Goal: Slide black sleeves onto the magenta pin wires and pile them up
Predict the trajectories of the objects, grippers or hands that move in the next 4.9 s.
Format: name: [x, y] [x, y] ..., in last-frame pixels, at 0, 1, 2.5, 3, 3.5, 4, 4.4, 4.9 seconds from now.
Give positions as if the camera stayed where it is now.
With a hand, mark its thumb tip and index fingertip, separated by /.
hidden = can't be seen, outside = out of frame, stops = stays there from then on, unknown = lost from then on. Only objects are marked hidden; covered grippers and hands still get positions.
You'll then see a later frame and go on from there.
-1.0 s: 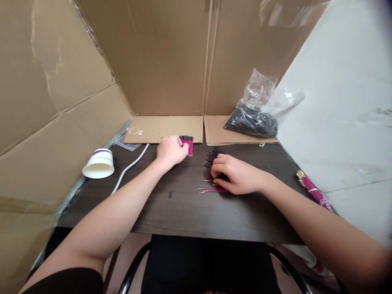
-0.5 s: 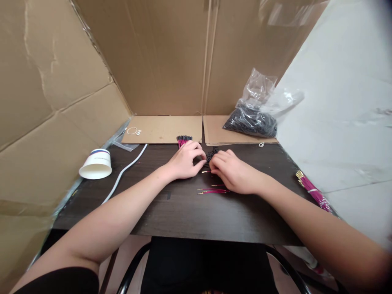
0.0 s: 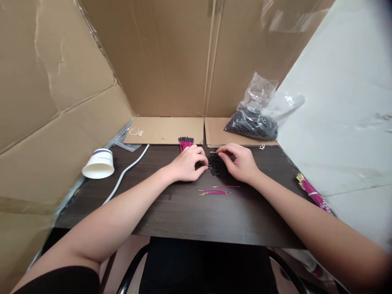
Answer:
magenta pin wire: [219, 153] [218, 155] [215, 156] [215, 156] [215, 156] [218, 153] [215, 155] [187, 141]
small black sleeve: hidden [208, 156] [212, 156] [212, 156] [213, 156] [213, 153] [218, 149] [186, 135]
left hand: [208, 168]/[206, 168] [209, 157]/[210, 151] [211, 157]/[211, 156] [211, 156]/[212, 157] [211, 158]/[212, 157] [211, 160]/[210, 154] [215, 162]/[214, 162] [187, 148]/[185, 152]
right hand: [220, 153]/[218, 155] [221, 155]/[220, 157] [219, 157]/[217, 159] [219, 158]/[218, 159] [218, 158]/[217, 160] [219, 154]/[218, 156] [215, 155]/[215, 158] [215, 164]/[212, 159]

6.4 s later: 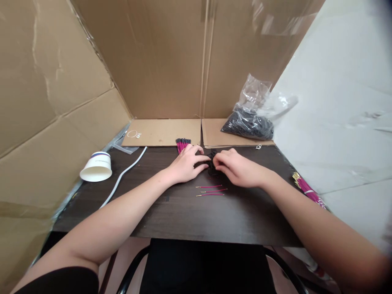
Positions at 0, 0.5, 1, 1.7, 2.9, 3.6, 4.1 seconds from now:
magenta pin wire: [217, 167] [220, 157] [215, 154] [215, 156] [213, 160] stops
left hand: [208, 166]/[211, 161] [208, 163]/[209, 164] [207, 156]/[207, 156] [208, 157]/[207, 158] stops
right hand: [219, 167]/[220, 170] [217, 160]/[217, 160] [217, 158]/[215, 157] [217, 158]/[217, 160] [215, 161]/[215, 163] stops

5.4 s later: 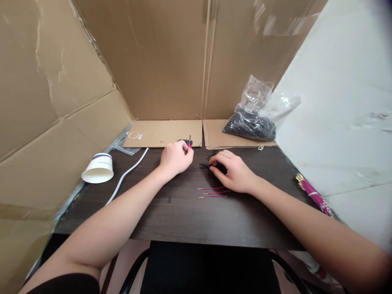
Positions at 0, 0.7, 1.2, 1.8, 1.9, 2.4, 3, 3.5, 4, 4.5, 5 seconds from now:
magenta pin wire: [211, 188] [209, 187] [210, 172] [214, 160] [215, 159] [217, 157] [218, 156] [216, 155] [216, 156] [213, 159] [214, 159]
small black sleeve: hidden hidden hidden hidden [203, 164] [206, 158] [207, 157] [207, 155] [210, 157] stops
left hand: [189, 151]/[187, 155] [183, 151]/[181, 155] [196, 156]/[197, 156] [202, 165]/[201, 166] [202, 165]/[202, 167] [206, 157]/[205, 159] [207, 158]/[206, 159] [207, 155]/[207, 154] [207, 158]/[207, 156] [209, 160]/[210, 159] [209, 159]/[210, 159]
right hand: [214, 168]/[212, 167] [214, 185]/[215, 188] [215, 170]/[215, 175] [218, 159]/[215, 161] [218, 160]/[217, 162] [221, 155]/[220, 159] [220, 157]/[220, 159] [219, 157]/[219, 158] [220, 158]/[218, 159] stops

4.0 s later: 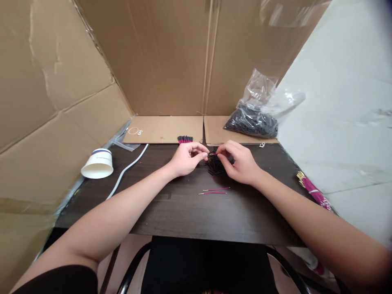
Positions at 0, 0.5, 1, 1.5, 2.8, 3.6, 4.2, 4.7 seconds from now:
magenta pin wire: [217, 154] [214, 157] [214, 156] [215, 155] [187, 147] hidden hidden hidden
magenta pin wire: [217, 189] [217, 189] [217, 189] [217, 189] [211, 190] [212, 168] [216, 153] [216, 153]
left hand: [208, 155]/[208, 153] [210, 158]/[211, 157] [209, 156]/[211, 156] [207, 155]/[209, 150] [182, 146]/[180, 151] [199, 154]/[195, 154] [205, 165]/[203, 166] [205, 165]/[203, 165]
right hand: [220, 156]/[219, 157] [218, 157]/[217, 158] [218, 157]/[216, 159] [219, 155]/[218, 155] [210, 187]/[214, 184] [215, 167]/[214, 171] [217, 154]/[216, 156] [217, 154]/[215, 157]

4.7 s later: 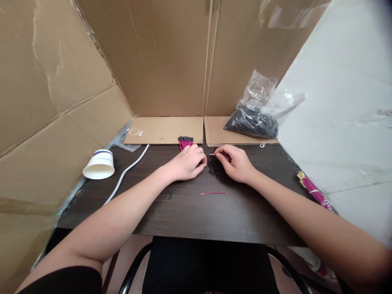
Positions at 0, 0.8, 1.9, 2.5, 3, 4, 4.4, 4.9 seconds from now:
small black sleeve: hidden [209, 153] [211, 154] [211, 155] [212, 158] [212, 158] [212, 153] [219, 148]
left hand: [205, 165]/[204, 166] [210, 155]/[209, 149] [211, 157]/[209, 152] [211, 157]/[210, 153] [212, 160]/[212, 158] [210, 160]/[211, 157] [212, 159]/[208, 149] [217, 162]/[215, 163]

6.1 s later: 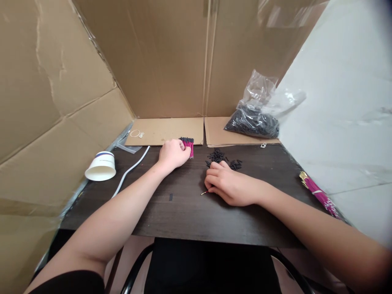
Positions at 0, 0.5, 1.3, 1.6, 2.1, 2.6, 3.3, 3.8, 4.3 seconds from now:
magenta pin wire: [210, 190] [218, 152] [218, 153] [217, 154] [220, 154] [219, 155] [220, 158] [218, 158] [217, 158]
left hand: [187, 150]/[183, 154] [200, 155]/[202, 152] [210, 167]/[208, 168] [208, 166]/[207, 167] [207, 159]/[208, 159] [207, 158]/[208, 158] [209, 161]/[210, 161] [212, 161]/[211, 161] [213, 158]/[210, 159]
right hand: [210, 190]/[215, 193] [221, 154]/[218, 152] [219, 154]/[218, 156] [219, 154]/[217, 157] [221, 155]/[221, 158] [221, 156]/[221, 158] [222, 158]/[222, 160] [221, 160]/[220, 162] [219, 159]/[219, 160]

